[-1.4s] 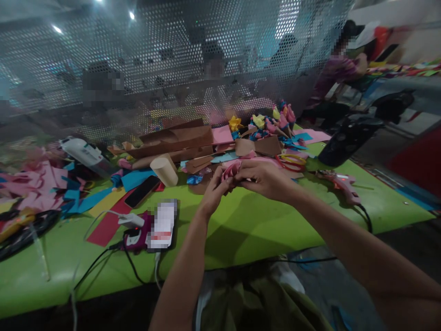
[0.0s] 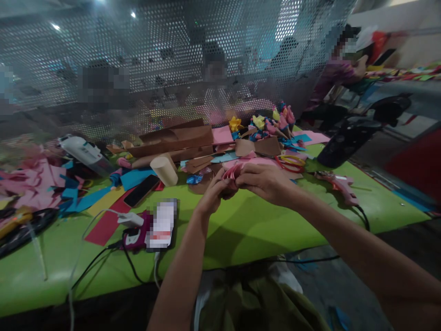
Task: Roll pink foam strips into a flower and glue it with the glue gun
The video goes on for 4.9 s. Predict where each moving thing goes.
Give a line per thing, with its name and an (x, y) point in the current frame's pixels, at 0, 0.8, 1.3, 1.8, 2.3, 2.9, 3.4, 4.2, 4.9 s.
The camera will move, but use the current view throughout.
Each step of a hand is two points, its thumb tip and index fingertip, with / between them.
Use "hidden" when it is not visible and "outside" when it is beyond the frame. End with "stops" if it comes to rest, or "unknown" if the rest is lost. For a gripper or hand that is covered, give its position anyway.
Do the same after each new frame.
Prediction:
left hand: (233, 180)/(234, 175) (236, 179)/(236, 176) (235, 178)/(234, 175) (231, 176)/(229, 175) (225, 173)/(224, 176) (230, 177)/(226, 178) (228, 175)/(223, 175) (229, 176)/(227, 174) (238, 183)/(235, 181)
right hand: (239, 185)/(236, 189) (240, 189)/(237, 189) (259, 176)/(260, 178) (251, 181)/(256, 175) (254, 165)/(247, 172) (270, 154)/(272, 171) (271, 153)/(267, 164) (256, 174)/(252, 170) (245, 187)/(240, 190)

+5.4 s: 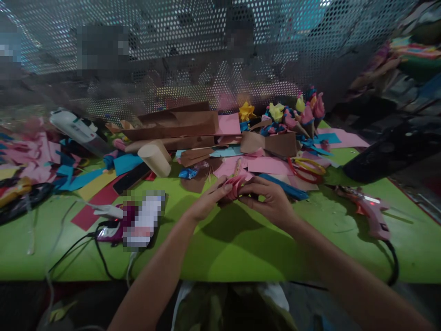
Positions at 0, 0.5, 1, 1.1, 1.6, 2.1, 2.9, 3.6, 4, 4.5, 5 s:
rolled pink foam flower: (233, 188) (229, 180) (224, 177) (224, 176) (224, 174) (231, 174) (231, 173) (235, 178) (239, 180) stops
left hand: (230, 186)/(232, 178) (232, 197)/(234, 173) (237, 191)/(231, 172) (237, 191)/(231, 174) (237, 190)/(231, 172) (240, 190)/(235, 172) (229, 181)/(233, 176) (235, 184)/(238, 181) (238, 186)/(241, 177) (241, 189)/(246, 181) (237, 192)/(245, 183)
right hand: (241, 196)/(235, 197) (243, 188)/(243, 188) (241, 188)/(242, 188) (240, 188)/(241, 188) (242, 187)/(242, 187) (244, 187)/(239, 186) (253, 176)/(248, 173) (245, 187)/(244, 183) (243, 188)/(239, 189) stops

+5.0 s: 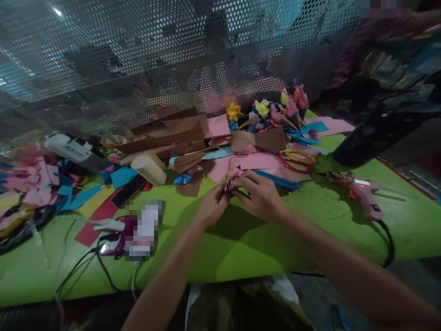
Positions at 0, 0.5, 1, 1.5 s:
rolled pink foam flower: (232, 183) (224, 180) (219, 177) (219, 177)
left hand: (230, 192)/(238, 182) (222, 186)/(228, 176) (218, 185)/(219, 168) (218, 185)/(220, 169)
right hand: (233, 190)/(229, 190) (237, 187)/(232, 189) (233, 195)/(220, 190) (233, 195)/(221, 191)

